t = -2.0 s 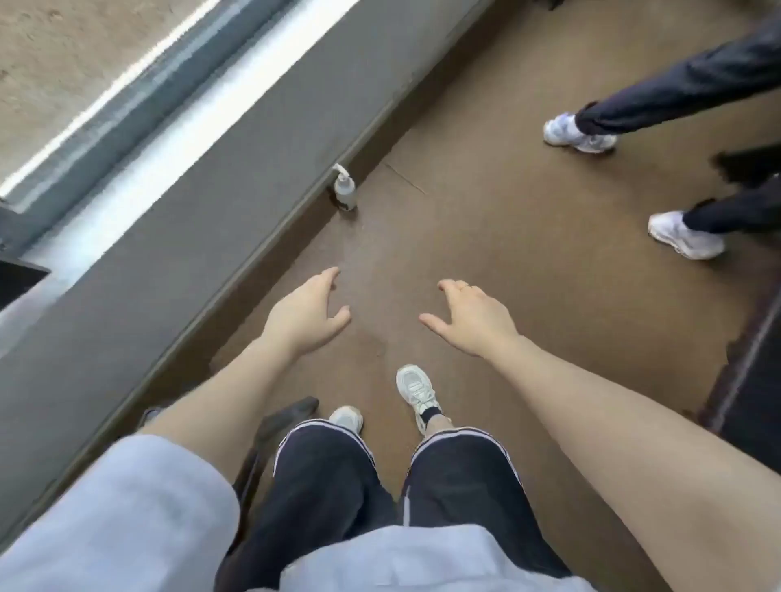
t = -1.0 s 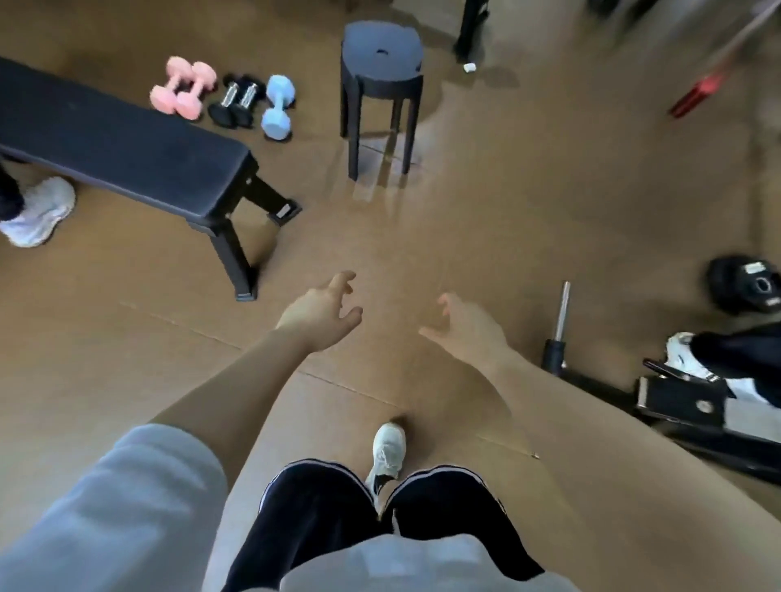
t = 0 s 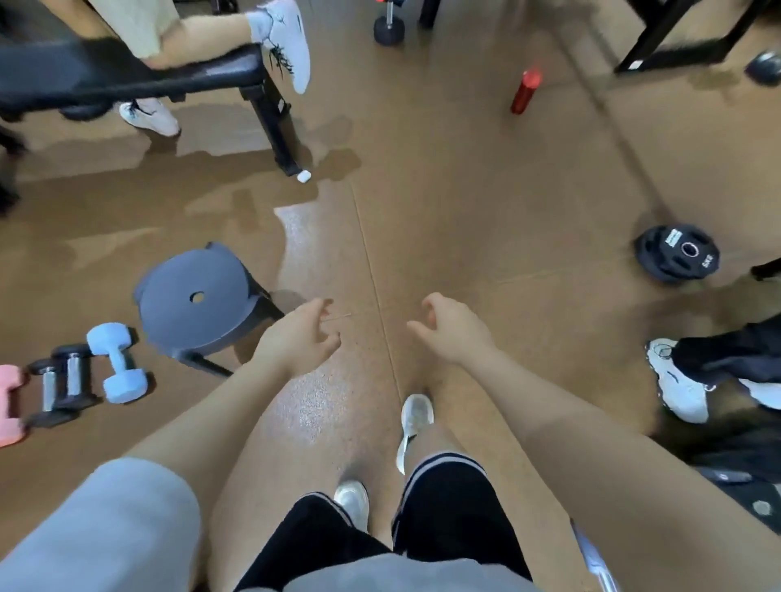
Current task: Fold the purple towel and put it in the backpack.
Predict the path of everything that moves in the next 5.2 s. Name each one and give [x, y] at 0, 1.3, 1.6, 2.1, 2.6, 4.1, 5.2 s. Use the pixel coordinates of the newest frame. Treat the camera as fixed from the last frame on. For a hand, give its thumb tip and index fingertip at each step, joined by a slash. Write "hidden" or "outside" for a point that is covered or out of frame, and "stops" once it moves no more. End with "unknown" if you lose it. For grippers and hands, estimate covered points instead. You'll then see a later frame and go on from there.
left hand: [338, 326]/[330, 295] outside outside outside outside outside outside
right hand: [408, 319]/[426, 305] outside outside outside outside outside outside

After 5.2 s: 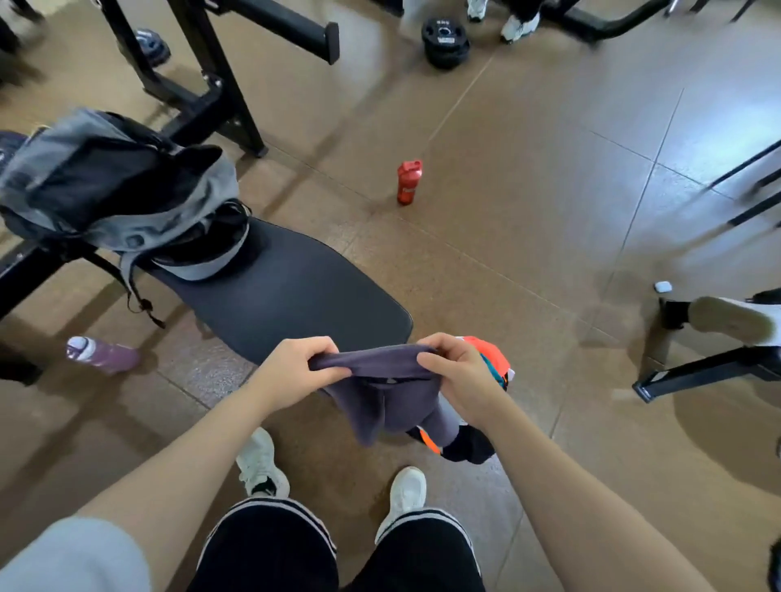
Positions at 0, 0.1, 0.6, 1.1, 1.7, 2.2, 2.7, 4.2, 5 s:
purple towel: [381, 385] [345, 376] [283, 336] [330, 310] [328, 307] [331, 314] [349, 322] [286, 302] [272, 296]
left hand: [347, 372]/[337, 373] [303, 354]/[296, 355] [245, 316]/[246, 318] [321, 247]/[321, 245] [328, 362]/[332, 362] [350, 382]/[344, 388] [358, 393]/[366, 394] [234, 326]/[235, 327] [188, 310]/[189, 310]
right hand: [411, 359]/[409, 353] [386, 340]/[381, 337] [335, 331]/[334, 332] [378, 280]/[379, 275] [379, 351]/[380, 344] [379, 343]/[381, 338] [441, 324]/[438, 326] [271, 253]/[271, 255] [280, 241]/[279, 239]

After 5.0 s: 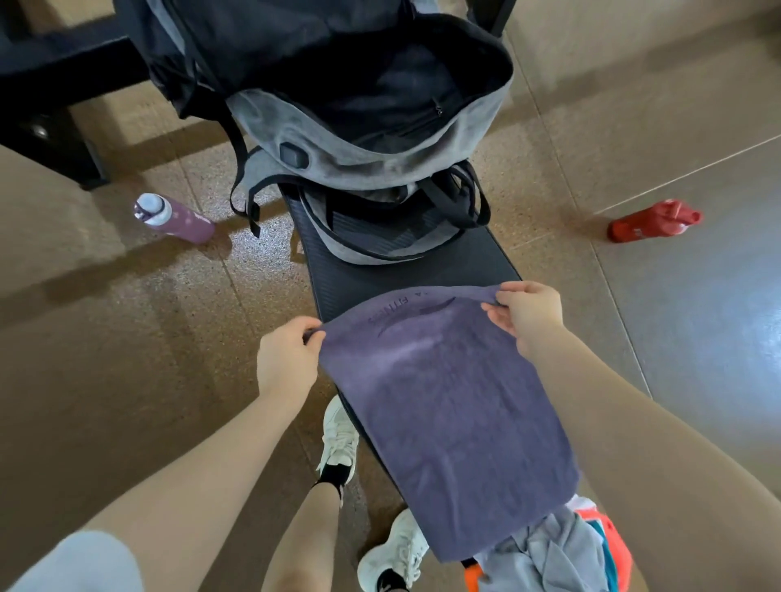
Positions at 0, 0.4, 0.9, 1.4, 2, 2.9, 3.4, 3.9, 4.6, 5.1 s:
purple towel: [449, 409] [448, 382] [481, 417] [483, 441] [495, 461] [481, 446] [481, 445] [465, 420] [447, 378] [453, 384]
left hand: [313, 327]/[313, 318] [276, 245]/[281, 242] [393, 417]/[398, 408] [434, 537]/[436, 532] [426, 522]/[427, 515] [419, 523]/[388, 508] [366, 395]/[341, 386] [348, 364]/[345, 363] [343, 361]/[322, 354] [389, 467]/[378, 466]
right hand: [497, 294]/[498, 288] [536, 203]/[530, 181] [589, 366]/[587, 356] [581, 461]/[579, 465] [600, 458]/[608, 471] [582, 471]/[590, 460] [560, 349]/[555, 337] [549, 311]/[547, 310] [529, 313]/[541, 292] [549, 422]/[558, 409]

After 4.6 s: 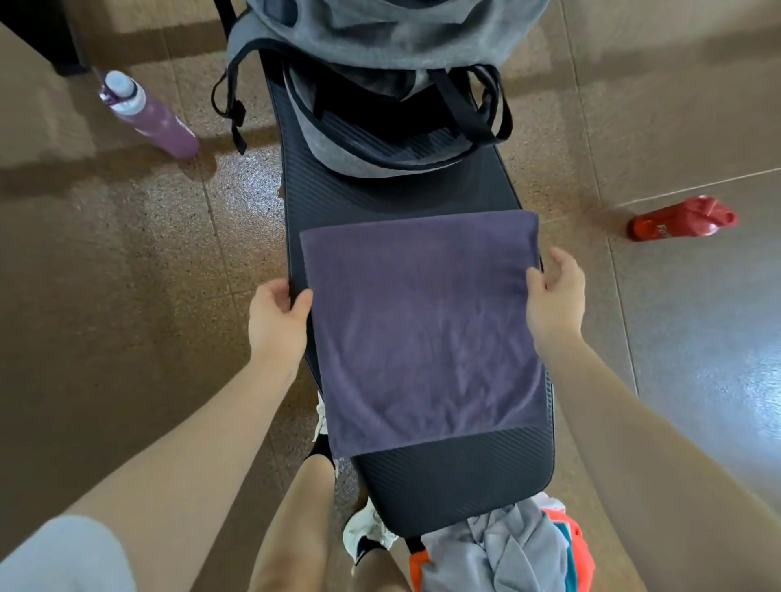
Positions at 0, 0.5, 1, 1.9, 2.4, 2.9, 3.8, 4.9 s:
purple towel: [425, 327] [428, 329] [445, 344] [455, 360] [446, 354] [436, 351] [472, 343] [476, 330]
left hand: [305, 287]/[283, 277] [340, 420]/[328, 418] [371, 450]/[364, 461] [324, 282]/[318, 258] [309, 287]/[309, 287] [311, 274]/[306, 269] [474, 241]/[472, 234] [471, 305]/[505, 268]
right hand: [535, 268]/[552, 248] [534, 402]/[545, 391] [562, 416]/[562, 410] [377, 476]/[386, 500] [363, 461]/[366, 455] [377, 481]/[380, 492] [512, 422]/[499, 434] [489, 364]/[525, 359]

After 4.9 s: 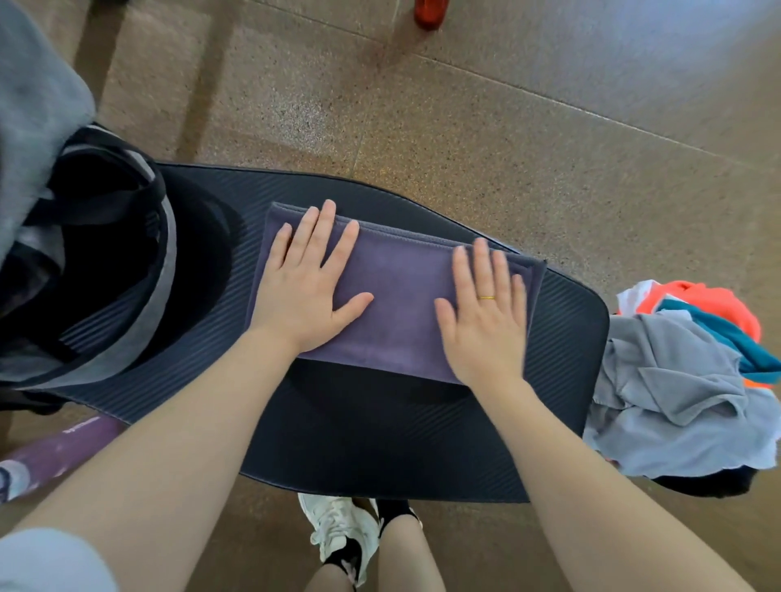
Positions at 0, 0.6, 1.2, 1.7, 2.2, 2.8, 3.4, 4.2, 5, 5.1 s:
purple towel: [397, 295] [387, 293] [356, 286] [350, 287] [355, 288] [392, 293] [387, 299] [380, 265] [356, 320] [356, 320]
left hand: [364, 290]/[348, 226] [430, 345]/[436, 281] [412, 285]/[425, 247] [335, 282]/[334, 248] [295, 285]/[278, 276] [392, 321]/[400, 289] [386, 356]/[344, 262] [304, 240]/[335, 265] [3, 318]/[22, 262] outside
right hand: [441, 302]/[462, 255] [500, 332]/[533, 311] [410, 333]/[446, 265] [357, 330]/[382, 256] [344, 318]/[377, 253] [418, 299]/[426, 245] [386, 278]/[397, 219] [386, 281]/[381, 236] [104, 280]/[120, 254] outside/[25, 232]

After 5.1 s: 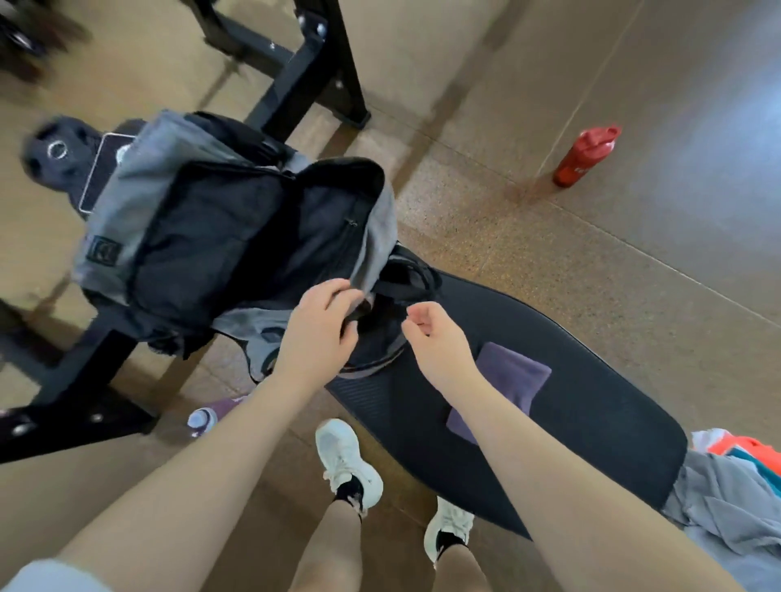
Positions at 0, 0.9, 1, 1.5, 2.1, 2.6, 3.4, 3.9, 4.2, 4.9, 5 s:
purple towel: [505, 386] [505, 386] [505, 386] [470, 394] [356, 294] [324, 299] [287, 265] [287, 262] [279, 260] hidden hidden
gray and black backpack: [238, 238] [208, 255] [216, 257] [266, 281] [221, 256] [232, 258] [189, 228] [168, 211] [149, 199] [181, 214] [180, 216]
left hand: [348, 327]/[353, 300] [355, 380]/[365, 344] [381, 383]/[388, 342] [392, 362]/[376, 318] [295, 314]/[300, 281] [276, 311]/[265, 264] [191, 229]/[193, 223] [178, 219]/[175, 212] [166, 217]/[159, 202] [250, 242]/[248, 216] [271, 216]/[280, 193]
right hand: [405, 319]/[406, 306] [414, 354]/[407, 364] [476, 372]/[470, 370] [482, 388]/[486, 389] [360, 305]/[359, 285] [306, 281]/[343, 260] [256, 237]/[304, 229] [281, 267]/[297, 252] [269, 243]/[276, 229] [311, 256]/[322, 240] [336, 273]/[342, 260]

